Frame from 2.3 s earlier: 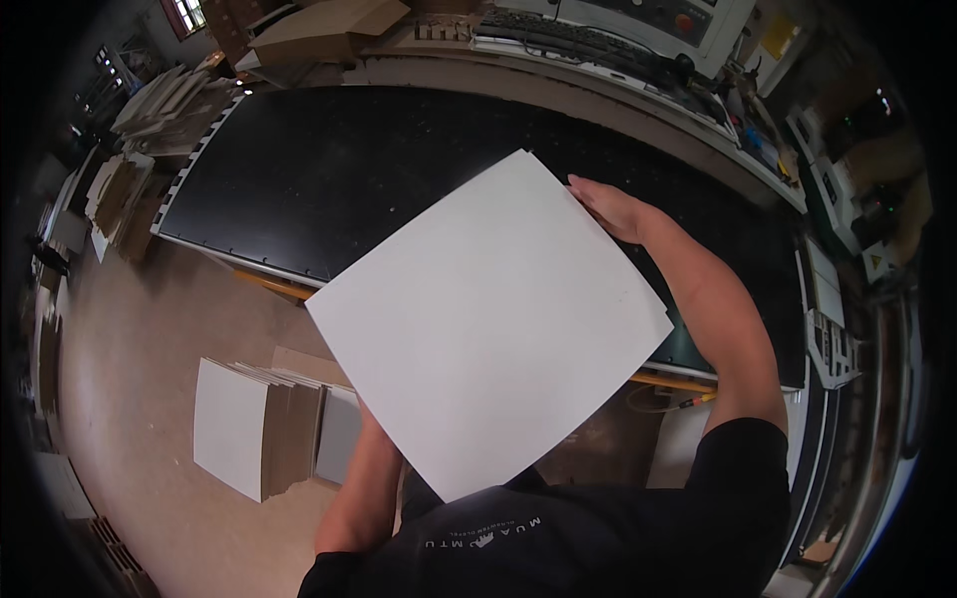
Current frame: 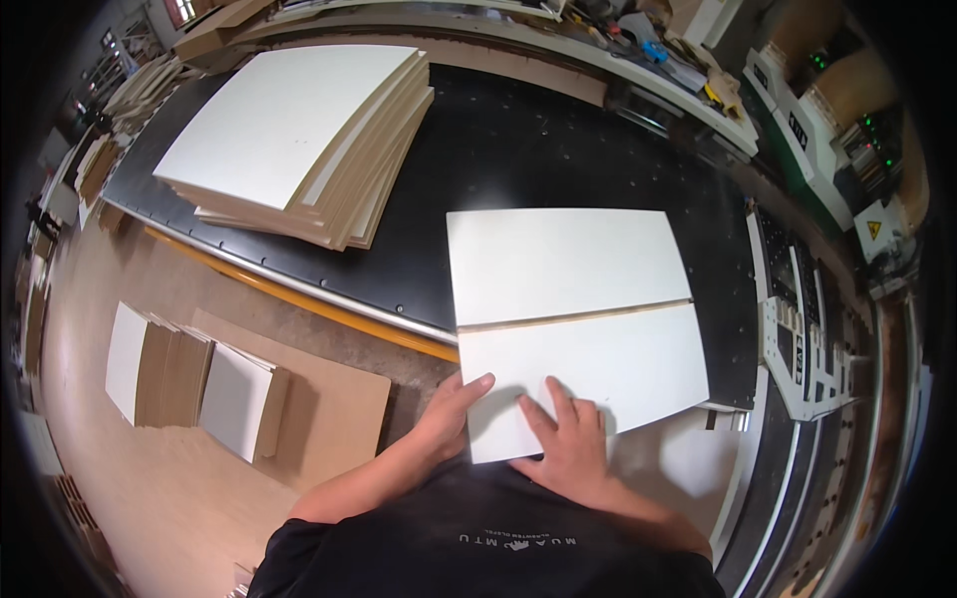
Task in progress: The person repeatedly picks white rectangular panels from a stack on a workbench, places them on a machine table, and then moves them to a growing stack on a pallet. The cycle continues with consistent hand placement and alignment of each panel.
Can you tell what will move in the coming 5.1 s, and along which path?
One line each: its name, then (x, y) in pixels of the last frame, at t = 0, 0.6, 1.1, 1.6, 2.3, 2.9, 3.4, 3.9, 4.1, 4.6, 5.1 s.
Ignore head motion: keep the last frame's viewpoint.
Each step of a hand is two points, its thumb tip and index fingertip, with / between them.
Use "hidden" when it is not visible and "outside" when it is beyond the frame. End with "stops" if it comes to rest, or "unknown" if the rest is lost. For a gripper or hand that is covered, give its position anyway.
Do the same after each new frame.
white grooved panel: (576, 317) (533, 364) (471, 414) (392, 473) (272, 506) (313, 531) (360, 549) (373, 552) (378, 554) (379, 545) (376, 544)
white rectangular panel: (284, 120) (284, 120) (288, 132) (312, 121) (660, 242) (692, 237) (704, 213) (718, 208) (725, 211) (729, 207) (727, 203)
left hand: (492, 381)/(502, 368) (467, 441)/(468, 419) (409, 492)/(411, 460) (355, 555)/(347, 522) (292, 582)/(292, 563) (327, 524)/(326, 518) (349, 522)/(340, 515) (361, 533)/(346, 525) (366, 543)/(349, 534) (391, 590)/(383, 587) (375, 577)/(373, 576)
right hand: (518, 457)/(527, 398) (299, 174)/(298, 216) (370, 181)/(366, 184) (365, 160)/(360, 157) (710, 321)/(703, 308) (692, 279)/(699, 263) (673, 216)/(683, 202) (704, 222)/(714, 208) (717, 227)/(726, 214) (730, 224)/(733, 213) (724, 221)/(731, 209)

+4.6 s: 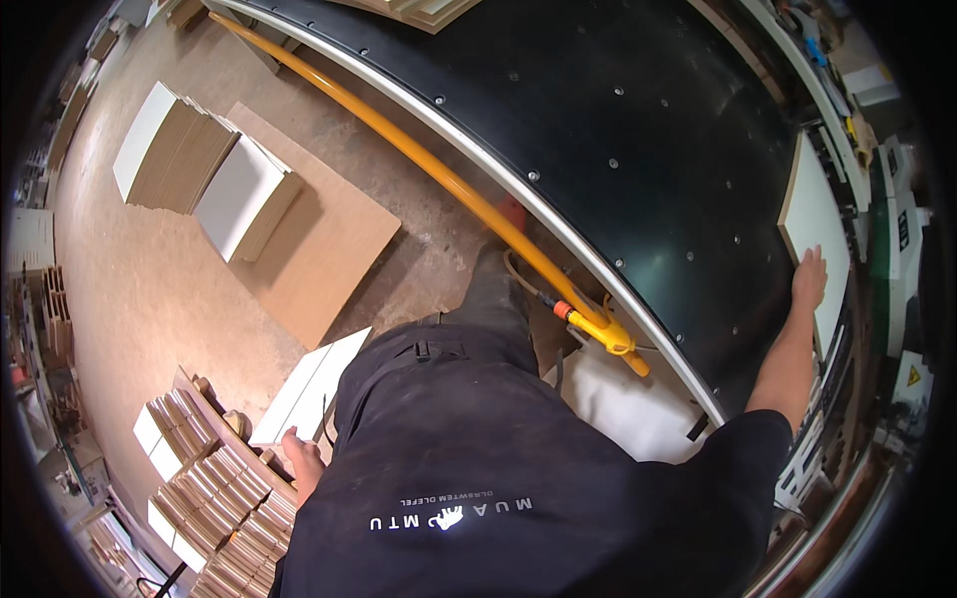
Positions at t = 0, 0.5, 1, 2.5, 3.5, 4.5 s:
white grooved panel: (311, 389) (311, 385) (301, 424) (127, 472) (155, 448) (157, 447)
left hand: (302, 442)/(296, 434) (292, 421)/(292, 419) (296, 462)/(297, 458) (194, 501)/(196, 495) (221, 486)/(227, 484) (252, 438)/(256, 430)
right hand: (808, 255)/(815, 249) (802, 250)/(813, 246) (797, 239)/(805, 234) (119, 430)/(122, 428) (139, 416)/(143, 418) (193, 436)/(199, 433)

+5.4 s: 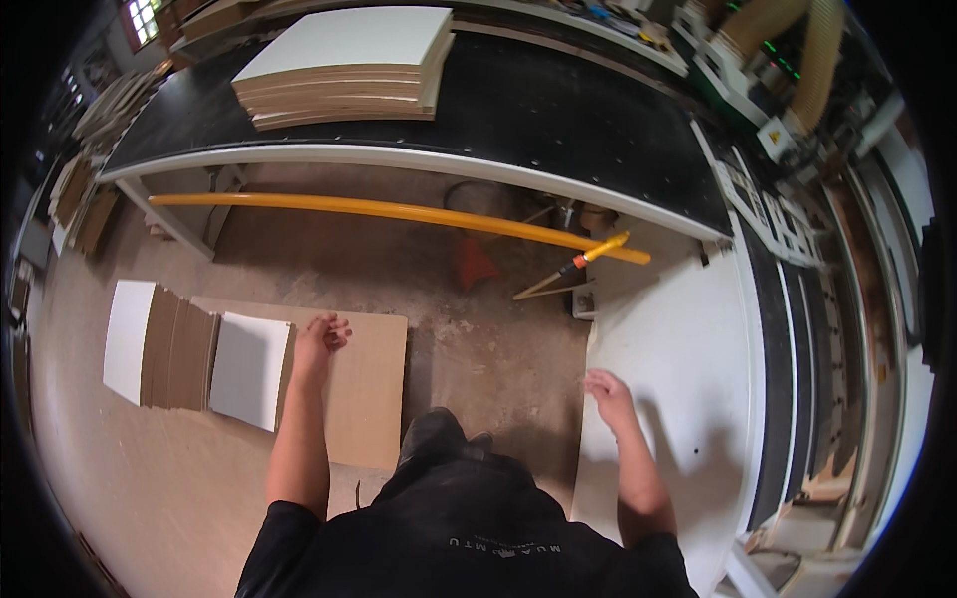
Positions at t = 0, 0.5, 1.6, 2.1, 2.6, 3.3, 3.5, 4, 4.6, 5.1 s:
second stack of white panels: (250, 369) (250, 369) (250, 369) (260, 369) (291, 379) (284, 376) (271, 364) (167, 301) (220, 69) (323, 12)
left hand: (325, 316)/(335, 316) (326, 352)/(331, 356) (253, 450)/(270, 452) (264, 435)/(272, 425) (288, 442)/(298, 435) (280, 440)/(285, 433) (254, 436)/(266, 427) (122, 361)/(144, 358) (126, 122)/(155, 128) (233, 26)/(256, 44)
right hand: (591, 384)/(589, 373) (468, 282)/(457, 269) (285, 306)/(298, 312) (276, 323)/(280, 338) (302, 324)/(309, 335) (294, 311)/(294, 323) (290, 291)/(291, 303) (237, 200)/(238, 219) (383, 1)/(366, 20) outside/(451, 3)

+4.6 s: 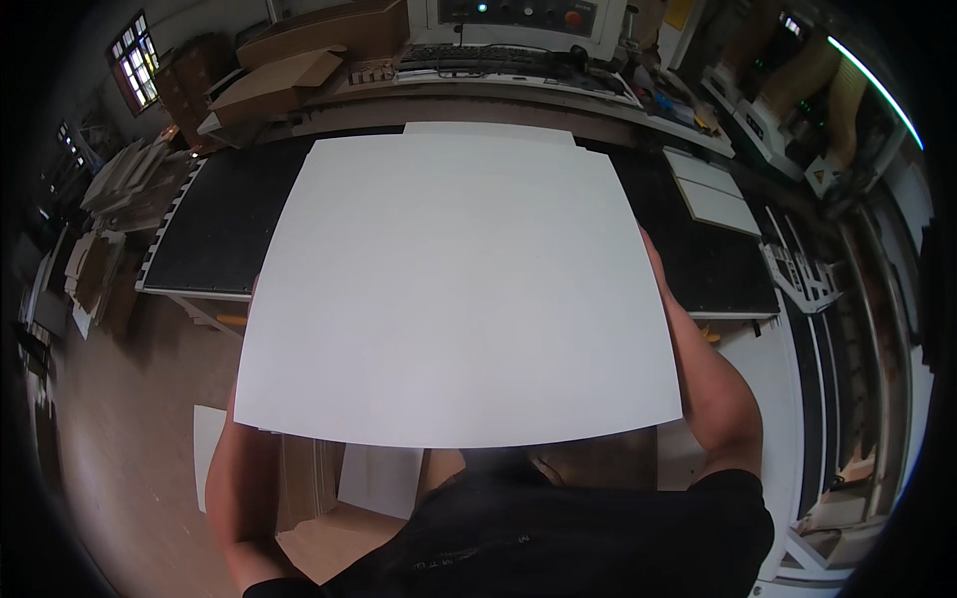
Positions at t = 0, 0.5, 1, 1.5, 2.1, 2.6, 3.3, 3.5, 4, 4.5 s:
second stack of white panels: (461, 284) (501, 177) (513, 230) stops
third stack of white panels: (380, 478) (380, 478) (380, 478) (380, 478) (389, 470) (399, 483) (317, 458) (365, 412) (527, 161) (531, 157)
left hand: (243, 300)/(283, 297) (348, 147)/(375, 169) (296, 364)/(326, 357) (389, 545)/(399, 549) (392, 515)/(406, 516) (390, 530)/(405, 532) (276, 575)/(275, 552) (245, 522)/(250, 491) (351, 135)/(357, 155) (248, 271)/(262, 256)
right hand: (626, 217)/(585, 213) (627, 136)/(601, 148) (613, 264)/(598, 262) (439, 424)/(445, 423) (405, 434)/(412, 428) (403, 439)/(416, 443) (452, 457)/(467, 400) (585, 373)/(570, 336) (653, 151)/(636, 163) (662, 203)/(665, 188)

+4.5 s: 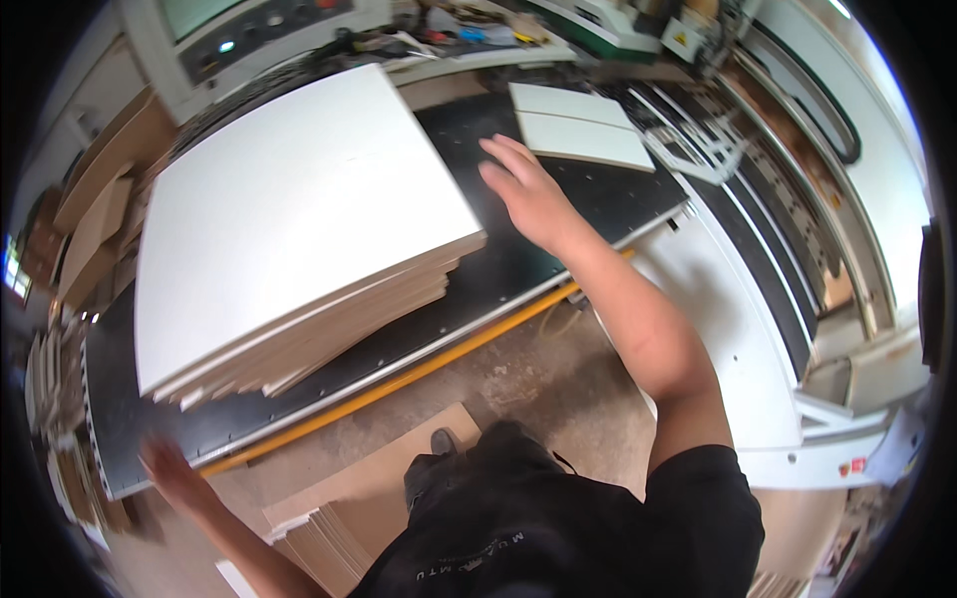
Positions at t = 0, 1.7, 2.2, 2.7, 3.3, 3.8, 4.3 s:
white rectangular panel: (579, 124) (506, 237) (506, 240) (514, 256) stops
white rectangular panel: (296, 221) (296, 221) (296, 221) (296, 221) (257, 219) (280, 196) (469, 91)
left hand: (162, 462)/(164, 438) (513, 320)/(513, 317) (485, 318)/(478, 321) (393, 408)/(386, 410) (111, 356)/(119, 390) (109, 381)/(110, 398) (507, 251)/(428, 208)
right hand: (490, 176)/(490, 150) (537, 237)/(502, 212) (469, 203)/(444, 164) (471, 190)/(456, 173) (391, 147)/(363, 143) (439, 122)/(399, 127) (612, 95)/(589, 84)

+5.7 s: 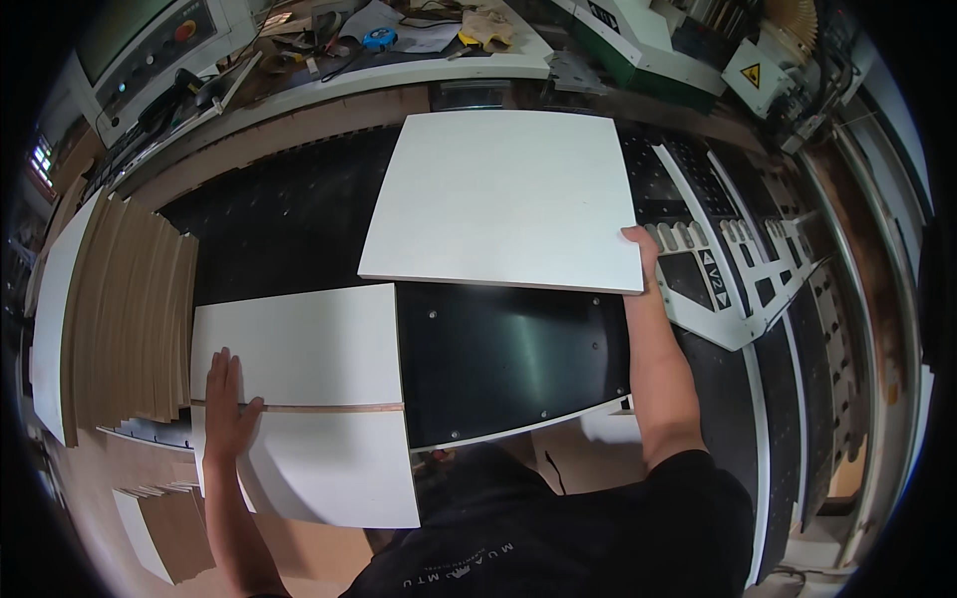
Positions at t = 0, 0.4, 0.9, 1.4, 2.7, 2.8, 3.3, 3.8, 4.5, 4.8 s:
white rectangular panel: (299, 407) (299, 410) (297, 409) (302, 416) (326, 325) (316, 320) (320, 327) (320, 325) (364, 327) (394, 340)
white rectangular panel: (505, 200) (496, 184) (505, 174) (545, 165) (539, 160) (536, 158) (545, 153) (544, 152) (610, 166) (610, 166)
left hand: (253, 405)/(235, 357) (251, 406)/(235, 358) (248, 406)/(236, 357) (251, 404)/(237, 357) (268, 304)/(238, 280) (268, 305)/(239, 281) (286, 307)/(254, 281) (293, 312)/(261, 287) (313, 334)/(286, 302) (284, 441)/(253, 427)
right hand: (626, 232)/(599, 216) (634, 183)/(640, 159) (493, 205)/(496, 178) (561, 190)/(568, 166) (510, 176)/(513, 151) (510, 177)/(512, 152) (526, 176)/(526, 154) (522, 175)/(521, 154) (510, 234)/(519, 199) (490, 352)/(495, 300)

